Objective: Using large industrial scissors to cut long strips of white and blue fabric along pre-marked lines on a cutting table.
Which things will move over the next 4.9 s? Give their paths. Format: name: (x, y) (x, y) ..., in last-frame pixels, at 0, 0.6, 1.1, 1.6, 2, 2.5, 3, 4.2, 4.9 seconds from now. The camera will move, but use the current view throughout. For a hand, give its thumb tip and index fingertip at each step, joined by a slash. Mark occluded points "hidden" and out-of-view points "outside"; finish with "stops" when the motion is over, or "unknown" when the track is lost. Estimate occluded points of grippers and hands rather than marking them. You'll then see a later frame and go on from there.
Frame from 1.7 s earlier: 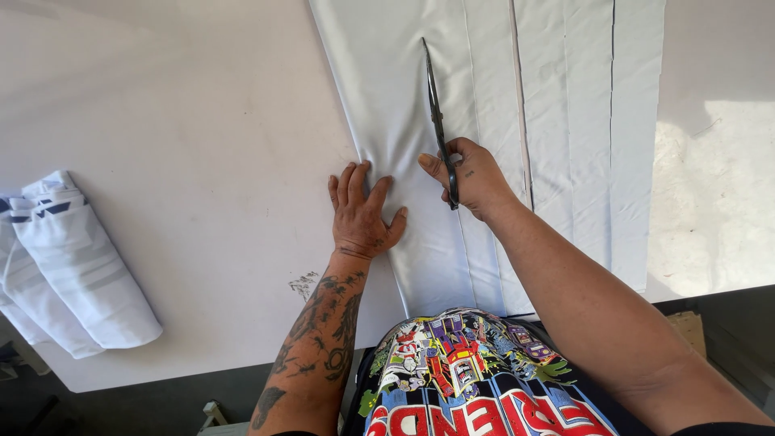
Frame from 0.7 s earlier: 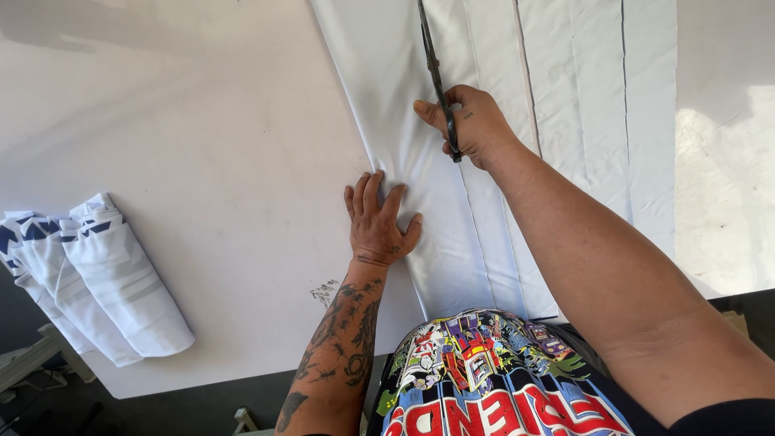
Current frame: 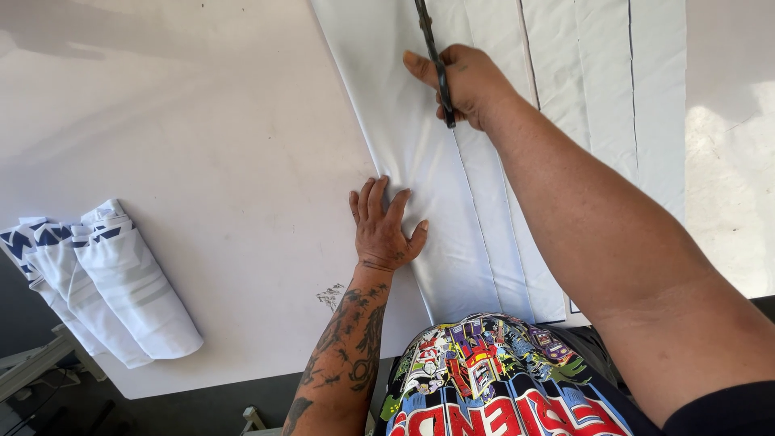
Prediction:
large black scissors: (427, 29) (423, 13) (418, 1) (466, 118) (518, 369) (498, 372) (484, 354) (481, 337) (477, 327)
left hand: (424, 219)/(407, 195) (425, 221)/(405, 195) (425, 220)/(404, 195) (426, 217)/(402, 186) (433, 293)/(425, 275) (448, 324)/(440, 306) (447, 320)/(440, 305) (448, 324)/(441, 306) (448, 318)/(439, 298)
right hand: (404, 53)/(428, 75) (393, 18)/(419, 44) (388, 2)/(416, 28) (442, 147)/(462, 137) (510, 408)/(518, 376) (491, 408)/(498, 389) (474, 391)/(483, 370) (471, 372)/(480, 359) (461, 360)/(474, 345)

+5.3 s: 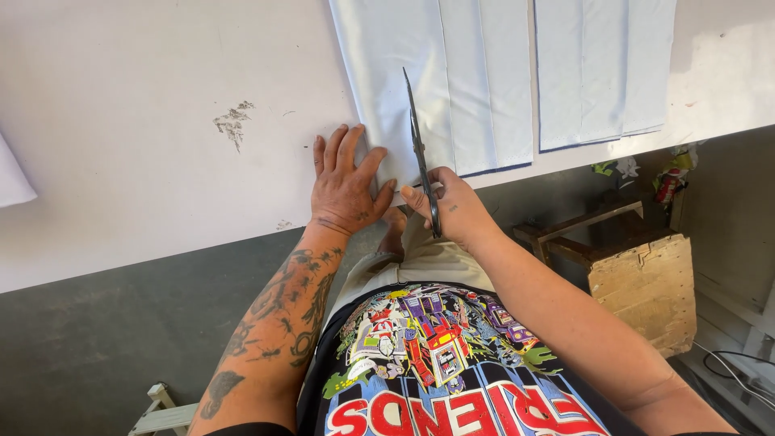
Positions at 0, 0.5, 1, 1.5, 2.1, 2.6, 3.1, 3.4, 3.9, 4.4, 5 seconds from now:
large black scissors: (419, 148) (416, 131) (412, 114) (405, 87) (398, 55) (395, 31) outside outside outside outside outside
left hand: (391, 183)/(382, 153) (391, 185)/(382, 154) (392, 186)/(382, 154) (392, 187)/(382, 154) (366, 84)/(351, 45) (351, 12)/outside (355, 29)/outside (354, 28)/outside (355, 29)/outside (353, 35)/outside (354, 39)/outside
right hand: (397, 186)/(418, 187) (395, 169)/(417, 176) (391, 150)/(413, 159) (383, 123)/(406, 136) (375, 91)/(401, 111) (375, 74)/(397, 84) (362, 32)/(391, 57) outside/(386, 30) outside outside outside

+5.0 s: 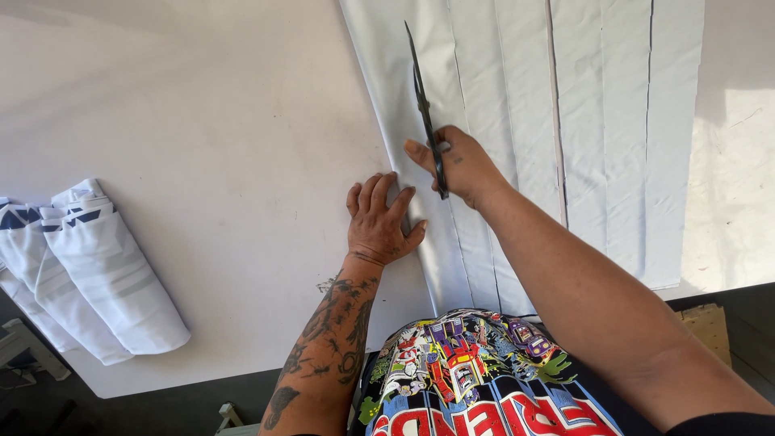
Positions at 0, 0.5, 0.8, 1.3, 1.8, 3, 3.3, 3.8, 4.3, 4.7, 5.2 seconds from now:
large black scissors: (424, 107) (417, 76) (416, 62) (406, 31) (400, 2) (483, 159) (549, 336) (537, 393) (516, 376) (501, 374) (483, 354)
long white and blue fabric panel: (397, 126) (397, 126) (397, 126) (397, 126) (397, 126) (397, 126) (434, 235) (425, 220) (429, 219) (430, 229) (439, 245)
left hand: (421, 224)/(411, 191) (419, 223)/(410, 190) (419, 223)/(409, 190) (423, 219)/(409, 192) (422, 220)/(408, 193) (419, 218)/(402, 189) (451, 309)/(442, 296) (454, 297)/(447, 294) (452, 305)/(445, 301) (454, 308)/(449, 304) (416, 328)/(413, 316)
right hand: (399, 139)/(426, 149) (394, 102)/(418, 119) (390, 95)/(418, 108) (385, 65)/(412, 80) (376, 35)/(405, 53) (482, 156)/(471, 154) (528, 379)/(539, 359) (517, 424)/(526, 403) (503, 413)/(510, 388) (494, 411)/(500, 386) (478, 391)/(485, 367)

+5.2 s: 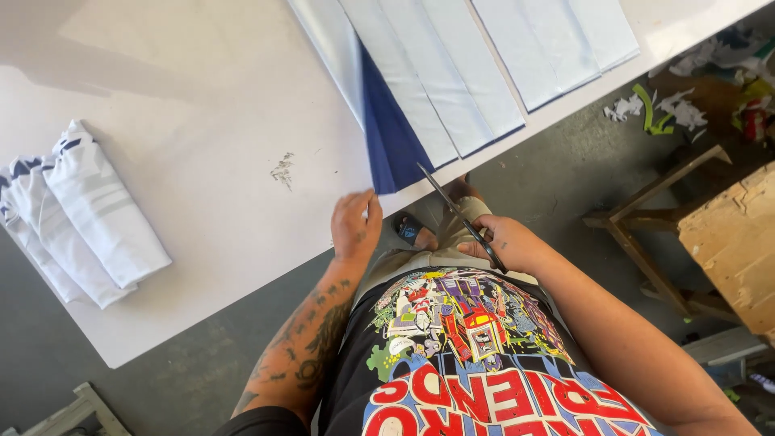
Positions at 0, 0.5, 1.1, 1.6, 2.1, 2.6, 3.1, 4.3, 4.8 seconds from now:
large black scissors: (458, 212) (462, 210) (487, 78) (493, 45) (491, 41) (510, 85) (540, 134) (457, 213) (471, 242)
long white and blue fabric panel: (366, 87) (369, 74) (342, 67) (347, 91) (324, 90) (342, 89) (333, 98) (356, 103) (381, 144)
left hand: (376, 196)/(373, 189) (345, 114)/(336, 107) outside outside outside outside outside (365, 187)/(351, 158) (366, 220)/(360, 205)
right hand: (459, 248)/(471, 235) (465, 247)/(478, 232) (481, 116)/(495, 110) (488, 81)/(496, 82) (487, 79)/(495, 81) (500, 119)/(508, 117) (523, 158)/(530, 159) (453, 252)/(464, 234) (466, 280)/(477, 266)

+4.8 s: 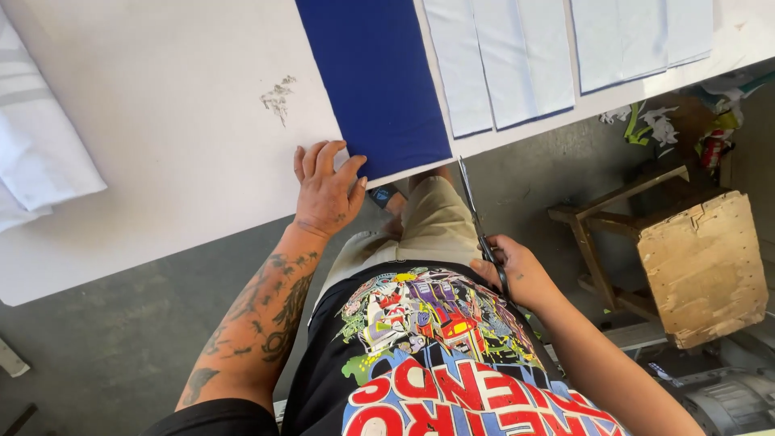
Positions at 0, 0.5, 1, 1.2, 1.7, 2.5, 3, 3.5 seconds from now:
large black scissors: (478, 225) (432, 220) (426, 209) (425, 207) (419, 186) (411, 163) (404, 135) (396, 102)
left hand: (364, 179)/(361, 160) (364, 182)/(365, 164) (364, 185)/(369, 166) (364, 185)/(370, 168) (365, 185)/(371, 170) (366, 185)/(372, 172) (364, 185)/(371, 171) (361, 174)/(363, 153)
right hand: (468, 265)/(477, 251) (419, 256)/(433, 243) (411, 245)/(427, 235) (411, 243)/(427, 234) (405, 225)/(423, 217) (396, 201)/(413, 200) (383, 170)/(404, 174) (377, 140)/(402, 147)

